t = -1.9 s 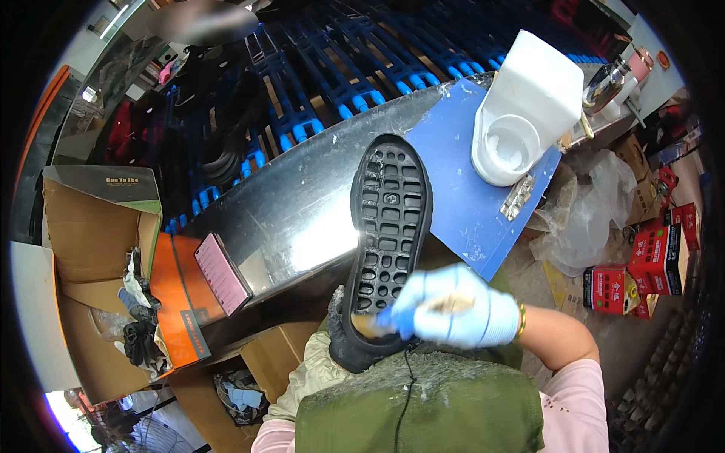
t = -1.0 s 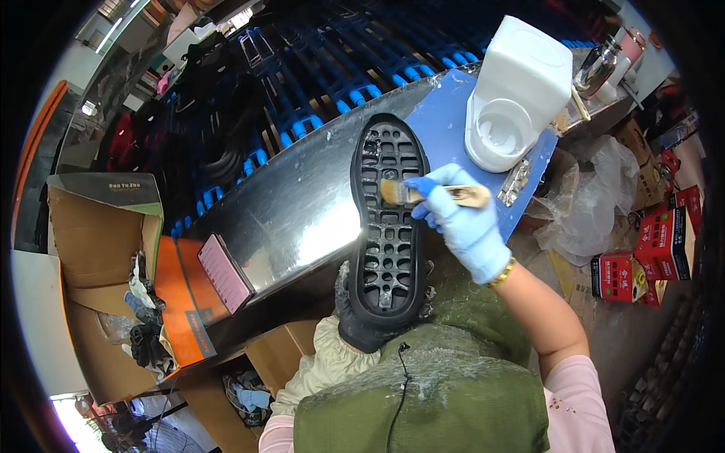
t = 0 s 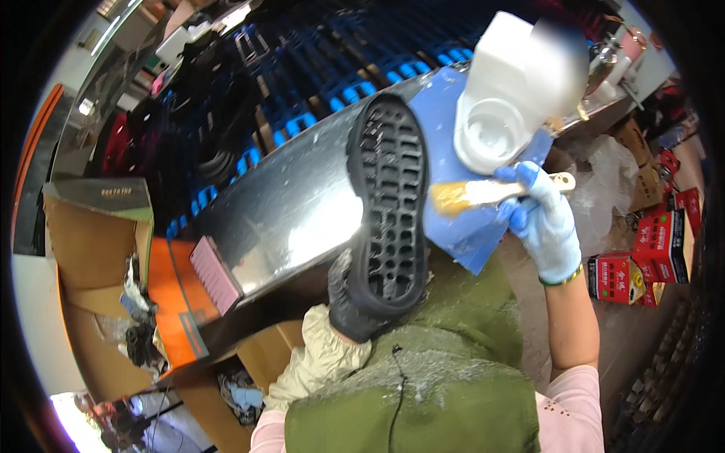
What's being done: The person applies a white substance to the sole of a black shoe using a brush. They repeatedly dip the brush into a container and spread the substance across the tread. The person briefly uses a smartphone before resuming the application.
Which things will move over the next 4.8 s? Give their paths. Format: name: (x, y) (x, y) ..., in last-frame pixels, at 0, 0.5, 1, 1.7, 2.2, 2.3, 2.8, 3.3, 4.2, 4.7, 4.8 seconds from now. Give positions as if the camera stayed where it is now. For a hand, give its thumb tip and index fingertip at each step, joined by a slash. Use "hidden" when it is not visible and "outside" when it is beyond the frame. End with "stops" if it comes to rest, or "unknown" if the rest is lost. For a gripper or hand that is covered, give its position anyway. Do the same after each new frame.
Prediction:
wooden-handled glue brush: (501, 190) (430, 270) (552, 136) (437, 170) (384, 168) (385, 118) (436, 275) (480, 194) (449, 190) (455, 225) (468, 222)
black rubber shoe sole: (389, 206) (391, 201) (381, 200) (394, 235) (361, 239) (360, 238) (383, 201) (337, 157) (316, 157) (338, 181) (339, 180)
left hand: (379, 250)/(404, 231) (404, 283)/(398, 238) (354, 245)/(390, 229) (368, 281)/(420, 274) (321, 260)/(377, 255) (321, 259)/(378, 256) (374, 255)/(380, 237) (379, 241)/(370, 209) (384, 256)/(387, 226) (400, 274)/(393, 240) (401, 271)/(384, 236)
right hand: (522, 174)/(499, 175) (427, 265)/(431, 261) (544, 124)/(534, 128) (429, 165)/(428, 171) (389, 163)/(375, 156) (386, 135)/(371, 128) (415, 256)/(421, 257) (464, 175)/(455, 172) (442, 193)/(445, 184) (453, 204)/(435, 207) (478, 209)/(461, 214)

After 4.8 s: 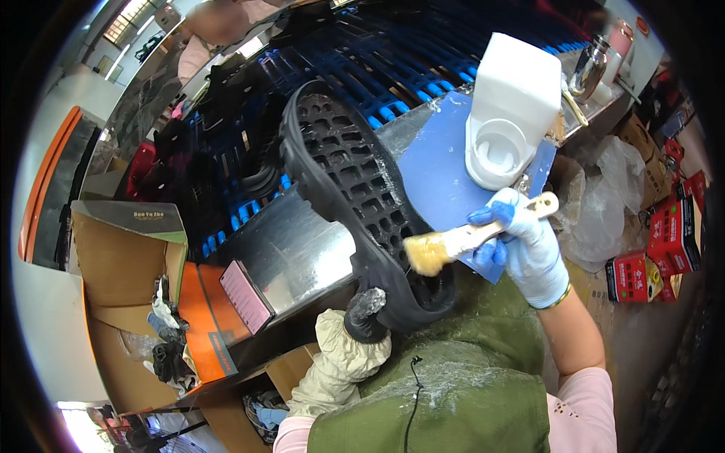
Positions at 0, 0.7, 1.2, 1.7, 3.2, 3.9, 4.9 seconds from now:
wooden-handled glue brush: (481, 232) (281, 135) (413, 115) (347, 325) (370, 290) (498, 47) (512, 48)
black rubber shoe sole: (365, 204) (423, 240) (389, 258) (388, 235) (365, 243) (358, 226) hidden
left hand: (425, 285)/(408, 253) (423, 298)/(438, 288) (365, 295)/(404, 281) (353, 275)/(386, 254) (337, 302)/(343, 290) (328, 283)/(359, 255) (397, 138)/(376, 103)
right hand: (489, 219)/(476, 226) (309, 174)/(281, 169) (402, 113)/(389, 119) (362, 336)/(333, 337) (356, 282)/(363, 294) (492, 34)/(483, 40) (512, 36)/(499, 34)

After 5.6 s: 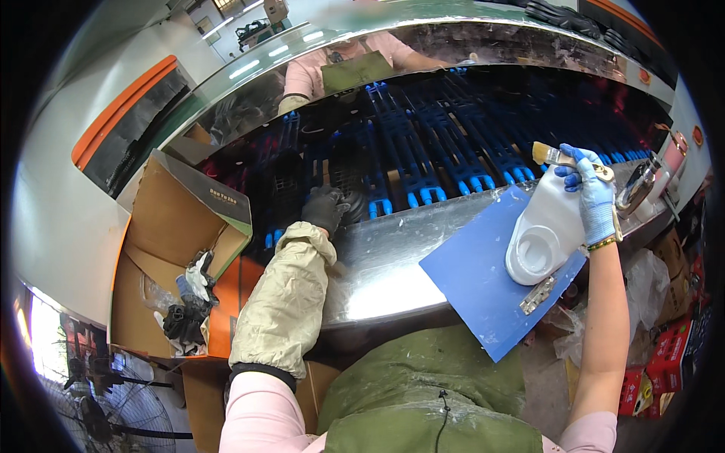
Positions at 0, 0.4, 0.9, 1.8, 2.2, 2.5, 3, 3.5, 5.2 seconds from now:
wooden-handled glue brush: (572, 162) (574, 165) (574, 162) (575, 273) (461, 247) (424, 356) (427, 299) (456, 296) (518, 253)
black rubber shoe sole: (288, 181) (288, 188) (350, 207) (429, 317) (425, 316) (412, 319) (412, 313) (420, 303) (445, 297)
left hand: (347, 205)/(343, 195) (294, 205)/(287, 203) (338, 240)/(334, 231) (423, 313)/(451, 339) (394, 326)/(434, 327) (387, 329)/(427, 335) (381, 320)/(419, 323) (393, 323)/(409, 320) (393, 328)/(427, 313)
right hand: (576, 152)/(566, 148) (577, 155)/(569, 150) (582, 153)/(570, 145) (585, 262)/(571, 259) (459, 238)/(451, 245) (425, 342)/(428, 345) (426, 283)/(424, 287) (435, 302)/(433, 305) (511, 251)/(511, 251)

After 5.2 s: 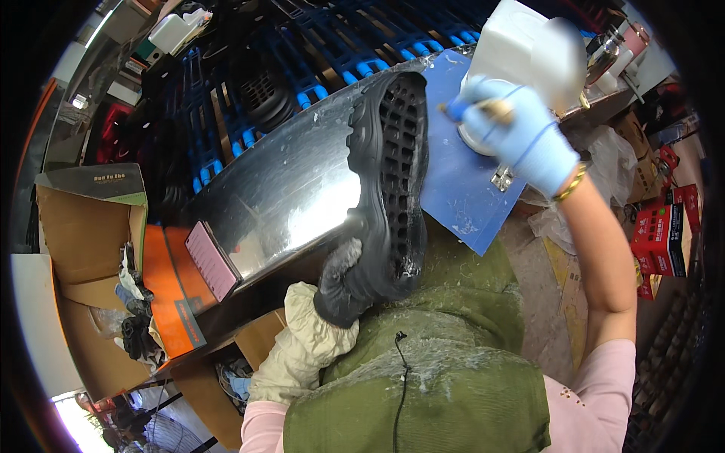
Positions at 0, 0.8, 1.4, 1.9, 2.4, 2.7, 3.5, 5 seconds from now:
wooden-handled glue brush: (473, 110) (419, 124) (411, 104) (397, 65) (450, 233) (455, 202) (464, 228) (381, 132)
black rubber shoe sole: (390, 187) (405, 197) (373, 203) (357, 209) (379, 172) (361, 170) (346, 144) (369, 226)
left hand: (338, 247)/(375, 215) (402, 262)/(426, 234) (342, 227)/(389, 218) (359, 247)/(371, 229) (336, 214)/(378, 204) (325, 217)/(369, 202) (315, 214)/(368, 200) (306, 249)/(373, 225)
right hand: (464, 107)/(463, 109) (417, 131)/(414, 125) (407, 112)/(397, 102) (388, 70)/(383, 62) (439, 233)/(440, 237) (450, 200)/(447, 198) (457, 216)/(441, 221) (381, 119)/(350, 142)

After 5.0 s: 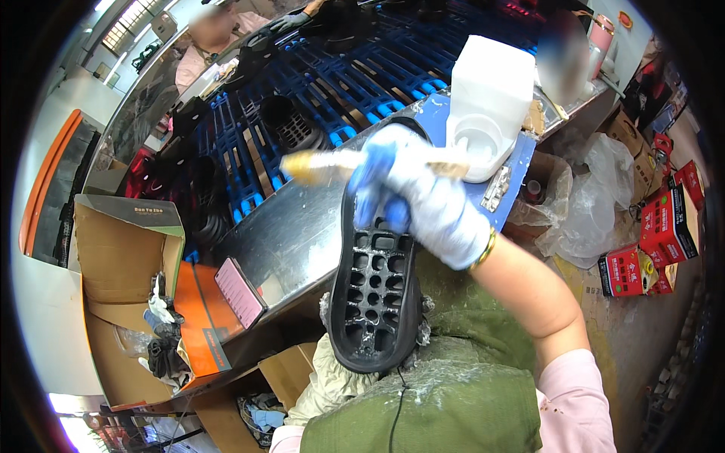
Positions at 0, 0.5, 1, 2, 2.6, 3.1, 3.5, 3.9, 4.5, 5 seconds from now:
wooden-handled glue brush: (374, 165) (397, 232) (381, 204) (484, 42) (483, 42) (500, 96) (533, 136) (396, 153) (370, 207) (411, 239)
black rubber shoe sole: (379, 249) (379, 244) (392, 239) outside hidden hidden hidden hidden hidden hidden
black rubber shoe sole: (292, 127) (292, 127) (292, 127) hidden (304, 128) (384, 211) (384, 221) (393, 241) (382, 253) (391, 237)
left hand: (327, 268)/(383, 249) (328, 275)/(392, 258) (364, 281)/(405, 266) outside (313, 140)/(309, 135) (374, 300)/(355, 268) (360, 256)/(412, 250) (359, 266)/(398, 252) (361, 281)/(386, 262) (385, 268)/(400, 255)
right hand: (372, 156)/(355, 174) (451, 238)/(389, 245) (387, 264)/(358, 249) (476, 34)/(466, 32) (487, 36)/(474, 31) (492, 90)/(487, 94) (539, 124)/(525, 128) (389, 147)/(386, 158) (357, 207)/(359, 210) (400, 230)/(398, 232)

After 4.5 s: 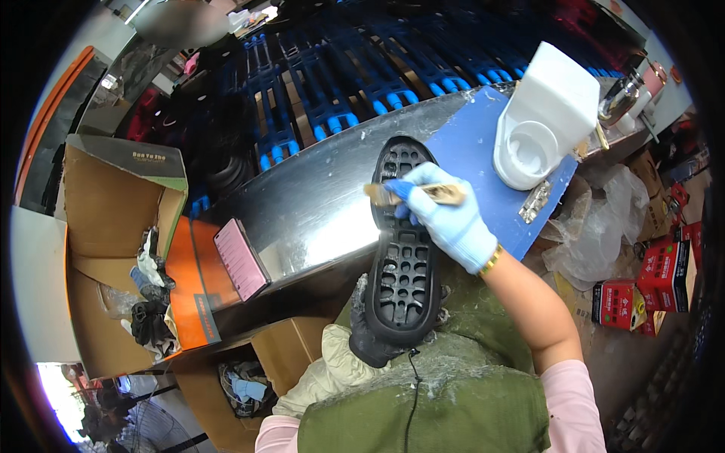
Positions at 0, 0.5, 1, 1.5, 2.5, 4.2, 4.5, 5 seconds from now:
wooden-handled glue brush: (413, 194) (457, 242) (564, 163) (490, 266) (573, 191) (478, 167) (495, 190) (499, 271)
black rubber shoe sole: (403, 240) (417, 225) (423, 219) (429, 209) (429, 216) (432, 217) (438, 211) (425, 204)
left hand: (386, 272)/(415, 256) (414, 262)/(430, 250) (426, 256)/(451, 244) (440, 264)/(459, 254) (454, 276)/(468, 284) (454, 285)/(449, 248) (459, 277)/(445, 240) (450, 274)/(431, 243)
right hand: (399, 191)/(399, 194) (449, 230)/(443, 230) (560, 151)/(551, 153) (492, 261)/(476, 264) (581, 180)/(566, 179) (469, 160)/(469, 167) (484, 178)/(488, 191) (504, 260)/(502, 257)

